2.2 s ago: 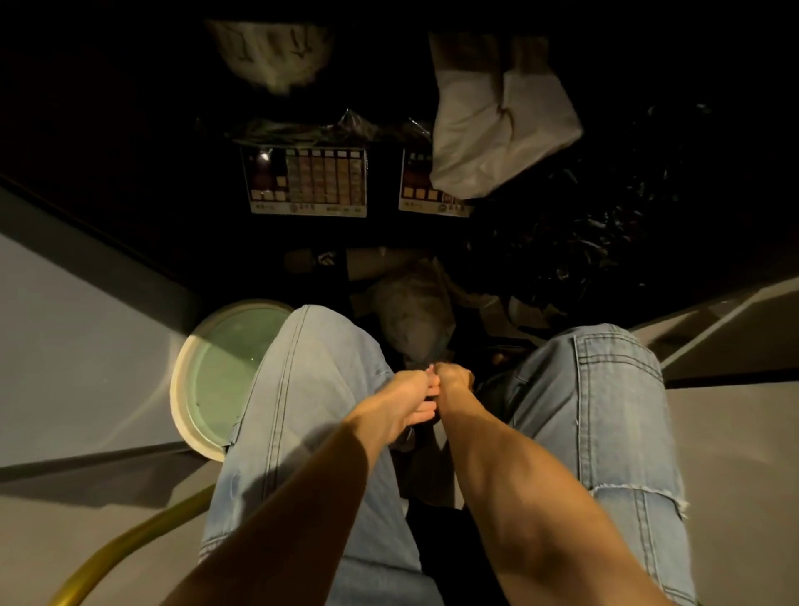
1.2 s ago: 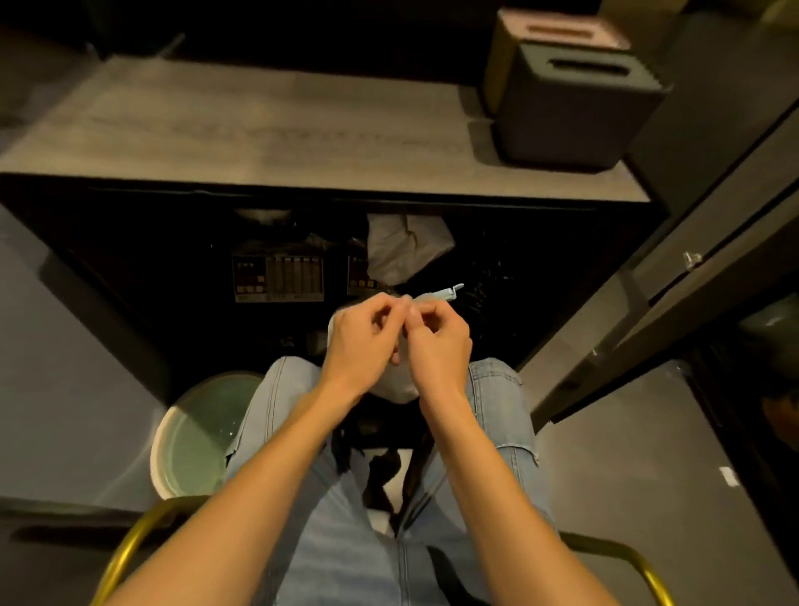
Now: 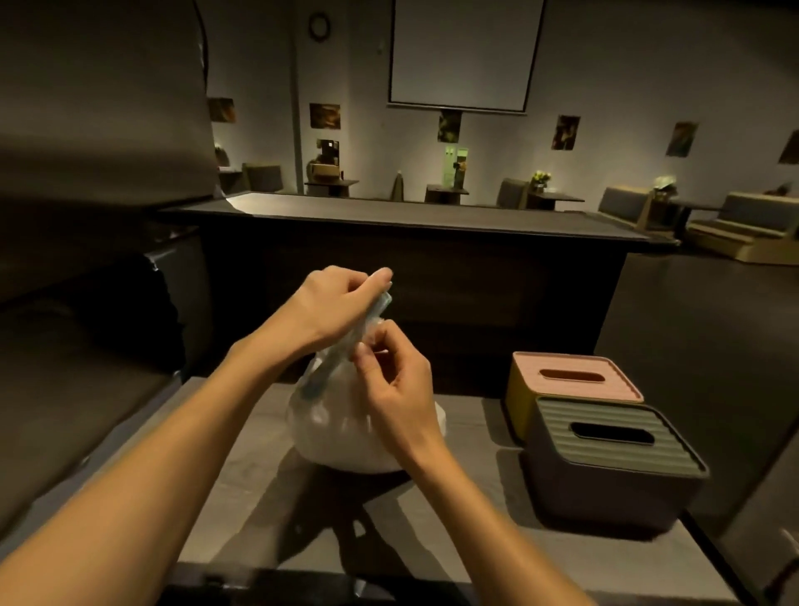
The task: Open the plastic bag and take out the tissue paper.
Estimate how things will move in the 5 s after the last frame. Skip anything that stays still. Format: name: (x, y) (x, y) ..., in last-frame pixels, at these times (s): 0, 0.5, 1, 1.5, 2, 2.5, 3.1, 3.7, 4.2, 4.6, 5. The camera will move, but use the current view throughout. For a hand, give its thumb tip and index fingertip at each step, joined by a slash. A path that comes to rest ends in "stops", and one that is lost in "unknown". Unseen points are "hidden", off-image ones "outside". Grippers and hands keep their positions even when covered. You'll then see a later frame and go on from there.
clear plastic bag of tissues: (350, 410) (350, 426) (367, 414) (332, 381) (281, 380) (248, 368) (274, 357) (278, 355) stops
light blue bag clip: (356, 331) (306, 397) (418, 315) (391, 301) (369, 396) stops
left hand: (388, 268)/(381, 305) (395, 332)/(391, 342) (416, 291)/(420, 320) (259, 302)/(274, 341) (221, 301)/(227, 305) (270, 417)/(208, 364) (290, 387)/(220, 344) (248, 351)/(208, 328) (270, 374)/(219, 329) (255, 364)/(212, 326) (274, 393)/(218, 346)
right hand: (359, 346)/(357, 354) (382, 305)/(371, 337) (438, 322)/(412, 349) (417, 325)/(394, 340) (437, 367)/(447, 370) (275, 406)/(307, 338) (297, 382)/(332, 329) (308, 363)/(341, 323) (311, 381)/(340, 330) (307, 358)/(339, 319) (309, 384)/(335, 334)

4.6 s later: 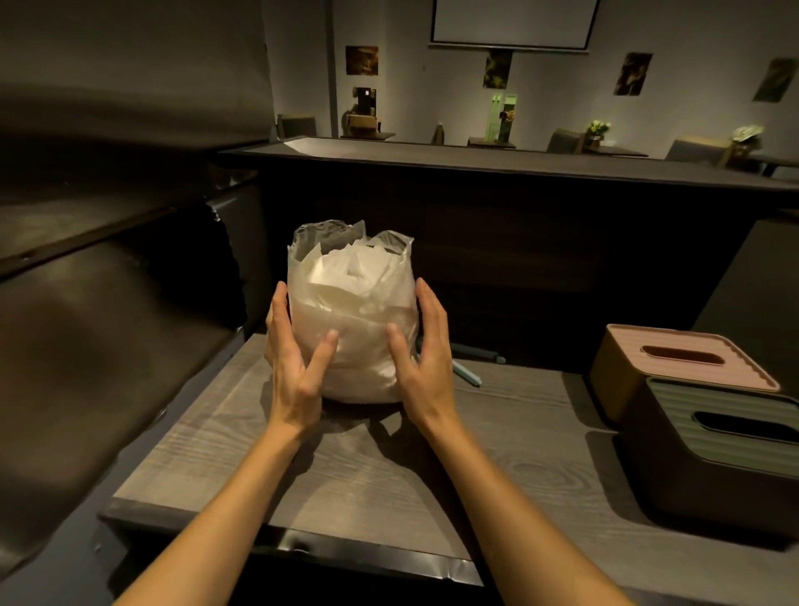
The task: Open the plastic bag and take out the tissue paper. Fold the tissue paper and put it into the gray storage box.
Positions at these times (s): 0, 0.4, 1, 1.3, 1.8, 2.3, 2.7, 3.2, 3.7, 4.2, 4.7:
gray storage box: (714, 475) (714, 475) (714, 475) (714, 475) (655, 482) (506, 446) (534, 438) (565, 455) (517, 466) stops
green ribbed slotted lid: (739, 426) (739, 426) (739, 426) (739, 426) (703, 425) (517, 385) (631, 393) (718, 487) (730, 492) stops
left hand: (335, 326)/(283, 282) (352, 357)/(290, 304) (426, 317)/(389, 259) (634, 381)/(606, 324) (679, 455)/(665, 438) (491, 413)/(437, 353) (501, 414)/(480, 363) (525, 437)/(493, 375) (407, 400)/(410, 388) (399, 388)/(405, 376) (388, 391)/(402, 391)
right hand: (389, 321)/(420, 278) (386, 348)/(414, 295) (433, 315)/(465, 267) (640, 355)/(646, 321) (680, 427)/(675, 423) (483, 379)/(481, 386) (641, 393)/(652, 380) (685, 469)/(684, 463) (475, 308)/(475, 300) (349, 297)/(356, 256) (382, 275)/(384, 276)

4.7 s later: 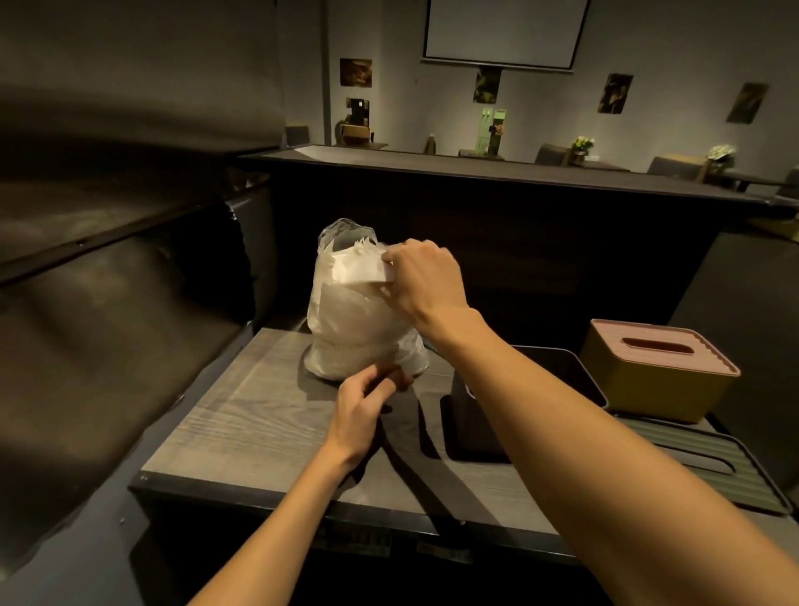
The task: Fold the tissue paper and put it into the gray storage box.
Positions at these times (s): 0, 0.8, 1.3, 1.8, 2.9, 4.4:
stack of white tissues: (362, 265) (373, 358) (361, 386) (373, 393) (370, 393) (365, 399)
left hand: (396, 373)/(407, 375) (348, 358)/(390, 361) (351, 365)/(378, 357) (364, 369)/(388, 365) (380, 389)/(389, 368) (369, 386)/(382, 372)
right hand: (390, 269)/(391, 271) (367, 375)/(364, 379) (396, 302)/(396, 314) (429, 256)/(419, 266) (380, 363)/(382, 328) (390, 195)/(386, 197)

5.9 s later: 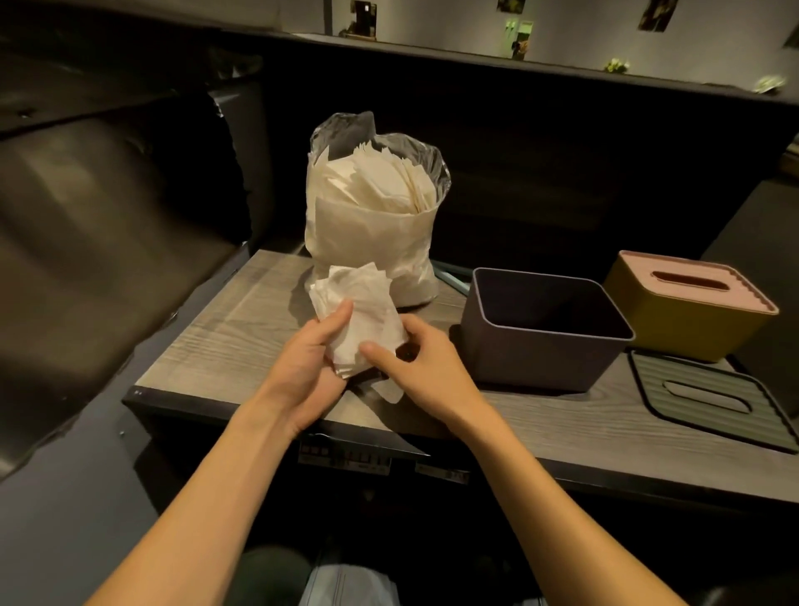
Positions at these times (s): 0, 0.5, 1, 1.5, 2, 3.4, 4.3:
stack of white tissues: (358, 317) (379, 335) (377, 337) (382, 338) (388, 332) (505, 277) (505, 320)
left hand: (355, 303)/(377, 300) (361, 346)/(340, 282) (337, 305)/(337, 284) (361, 347)/(348, 284) (363, 325)/(376, 304) (454, 269)/(445, 202) (482, 273)/(491, 239)
right hand: (365, 342)/(373, 320) (388, 358)/(401, 297) (390, 365)/(406, 283) (396, 360)/(422, 282) (416, 320)/(420, 286) (518, 277)/(513, 253) (526, 341)/(510, 329)

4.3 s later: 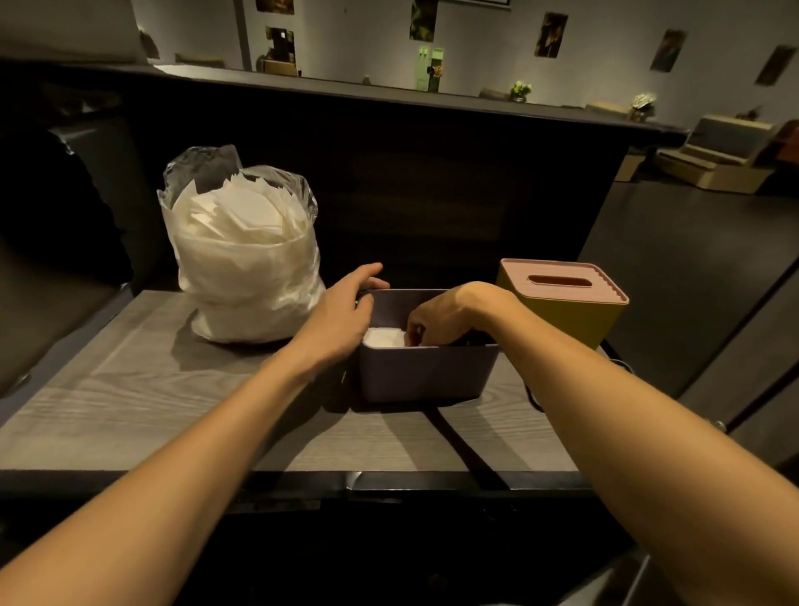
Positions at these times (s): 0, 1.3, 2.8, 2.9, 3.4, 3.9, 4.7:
stack of white tissues: (387, 337) (371, 347) stops
stack of white tissues: hidden hidden (245, 203) (245, 203) (244, 143) (240, 355) (203, 350)
left hand: (367, 293)/(375, 259) (256, 286)/(267, 266) (273, 352)/(290, 349) (273, 347)/(285, 340) (262, 340)/(281, 342) (194, 320)/(255, 322) (206, 347)/(214, 331)
right hand: (417, 354)/(406, 344) (244, 228)/(267, 230) (245, 203)/(267, 221) (245, 198)/(265, 222) (277, 112)/(271, 112) (295, 325)/(287, 363) (322, 329)/(300, 344)

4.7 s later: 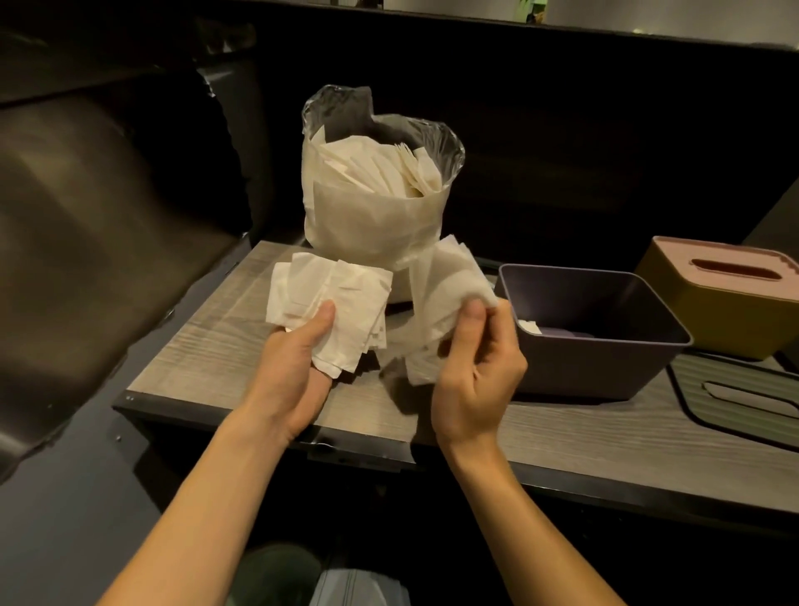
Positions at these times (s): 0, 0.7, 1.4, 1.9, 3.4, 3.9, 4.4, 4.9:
stack of white tissues: (331, 307) (360, 326) (346, 322) (363, 331) (365, 348) (365, 325) (369, 325) (369, 318)
left hand: (335, 305)/(342, 289) (381, 350)/(377, 315) (365, 333)/(354, 302) (387, 355)/(381, 313) (394, 358)/(387, 311) (379, 351)/(375, 318) (379, 330)/(382, 299) (379, 330)/(321, 256)
right hand: (472, 300)/(447, 315) (406, 300)/(410, 275) (478, 224)/(476, 223) (382, 292)/(396, 258) (346, 305)/(345, 276) (359, 198)/(363, 181) (404, 298)/(412, 295) (407, 350)/(415, 301)

